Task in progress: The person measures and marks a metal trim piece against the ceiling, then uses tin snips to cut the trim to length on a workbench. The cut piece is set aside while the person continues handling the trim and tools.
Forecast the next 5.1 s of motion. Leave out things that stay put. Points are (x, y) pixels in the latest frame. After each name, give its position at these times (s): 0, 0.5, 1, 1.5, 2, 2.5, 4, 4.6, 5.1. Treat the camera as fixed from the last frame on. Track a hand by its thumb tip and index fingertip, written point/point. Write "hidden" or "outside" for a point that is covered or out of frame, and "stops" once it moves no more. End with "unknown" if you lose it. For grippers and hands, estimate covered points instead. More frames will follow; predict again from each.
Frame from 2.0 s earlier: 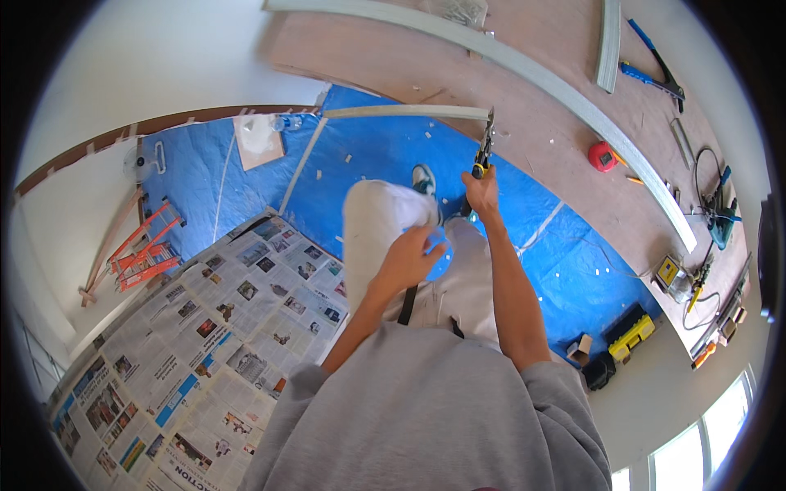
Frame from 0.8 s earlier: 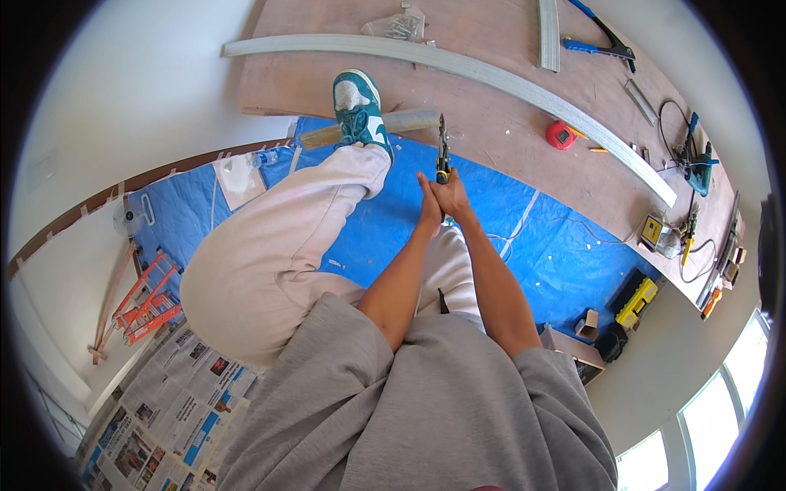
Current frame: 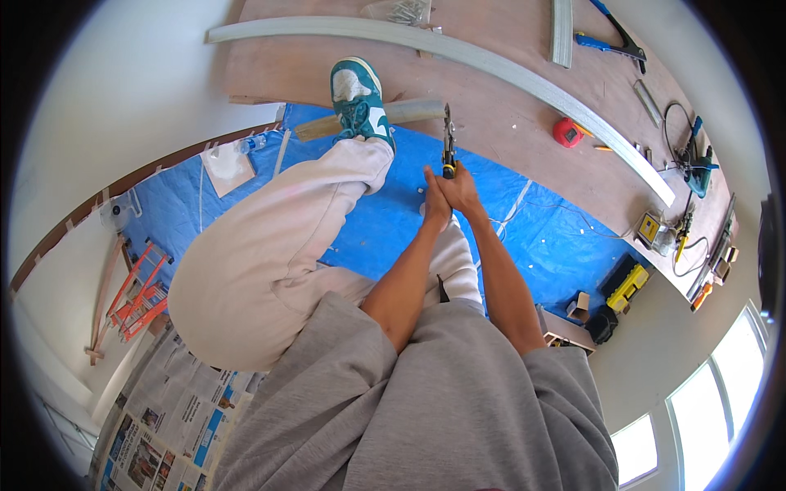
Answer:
short metal trim piece: (386, 113) (386, 113) (386, 113) (386, 113) (386, 113) (386, 113) (386, 113) (386, 113) (368, 120)
yellow and black tin snips: (448, 155) (451, 159) (448, 162) (444, 164) (449, 165) (449, 166) (451, 161) (447, 160) (450, 174)
left hand: (421, 169)/(452, 179) (423, 172)/(458, 179) (423, 174)/(448, 190) (415, 172)/(450, 182) (431, 166)/(463, 182) (433, 173)/(454, 192) (440, 166)/(465, 192) (428, 166)/(457, 188) (415, 124)/(404, 99)
right hand: (432, 175)/(448, 172) (436, 182)/(447, 177) (430, 185)/(431, 187) (423, 180)/(427, 190) (431, 181)/(441, 187) (436, 183)/(443, 190) (440, 180)/(446, 191) (430, 177)/(443, 191) (442, 190)/(441, 194)

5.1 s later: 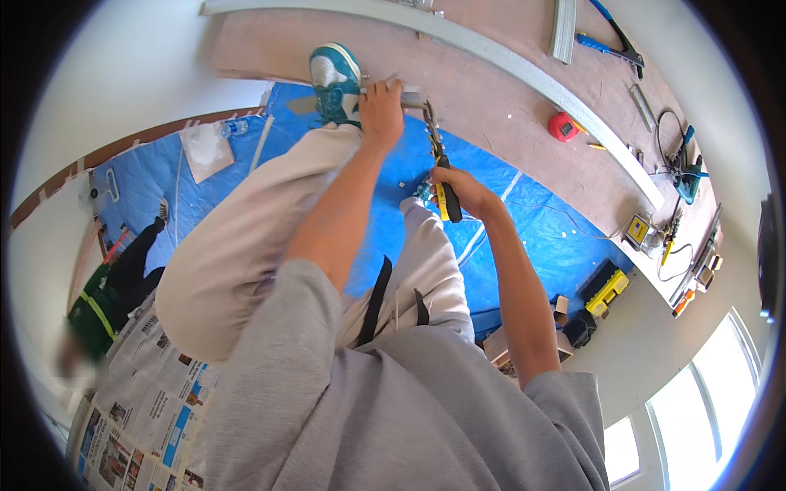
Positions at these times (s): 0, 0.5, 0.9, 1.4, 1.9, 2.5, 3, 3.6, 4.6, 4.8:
short metal trim piece: (356, 101) (366, 130) (304, 99) (227, 70) (203, 47) (245, 112) (385, 168) (458, 160) (504, 169) (451, 188)
yellow and black tin snips: (440, 160) (444, 205) (472, 209) (468, 90) (467, 83) stops
orange and black pliers: hidden hidden hidden hidden hidden (669, 233) (669, 233) (669, 233) (719, 264) (663, 165)
left hand: (406, 108)/(396, 80) (398, 138)/(400, 129) (324, 117)/(310, 83) (275, 78)/(276, 36) (248, 76)/(251, 23) (278, 149)/(298, 102) (391, 223)/(400, 174) (516, 209)/(476, 129) (532, 194)/(501, 144) (482, 207)/(444, 164)
right hand: (430, 175)/(428, 180) (435, 235)/(440, 207) (447, 257)/(459, 205) (449, 91)/(491, 96) (261, 37)/(269, 33) (341, 122)/(334, 127) (483, 176)/(465, 165) (655, 256)/(651, 259) (704, 275)/(702, 281) (664, 196)/(658, 197)

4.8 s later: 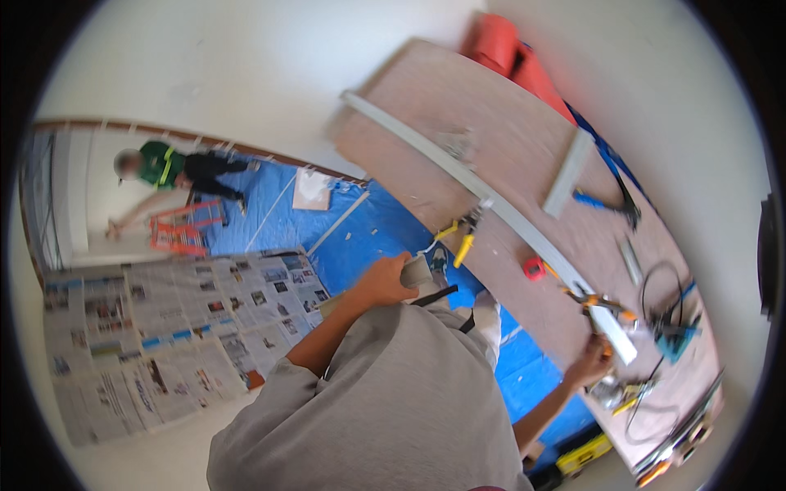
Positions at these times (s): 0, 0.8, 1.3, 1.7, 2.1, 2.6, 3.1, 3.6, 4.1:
short metal trim piece: (405, 275) (262, 293) (228, 238) (189, 219) (168, 235) (168, 281) (175, 324) (196, 383) (217, 437)
orange and black pliers: (592, 304) (428, 174) hidden hidden hidden hidden hidden hidden hidden
left hand: (415, 290)/(408, 261) (268, 281)/(265, 278) (230, 230)/(229, 229) (190, 212)/(184, 221) (169, 230)/(164, 241) (167, 276)/(166, 286) (173, 319)/(174, 325) (191, 376)/(193, 380) (215, 432)/(216, 436)
right hand: (605, 339)/(602, 341) (438, 185)/(443, 184) (313, 185)/(315, 182) (228, 194)/(229, 192) (235, 186)/(237, 183) (198, 232)/(200, 231) (166, 331)/(168, 334) (186, 383)/(187, 381) (209, 437)/(210, 435)

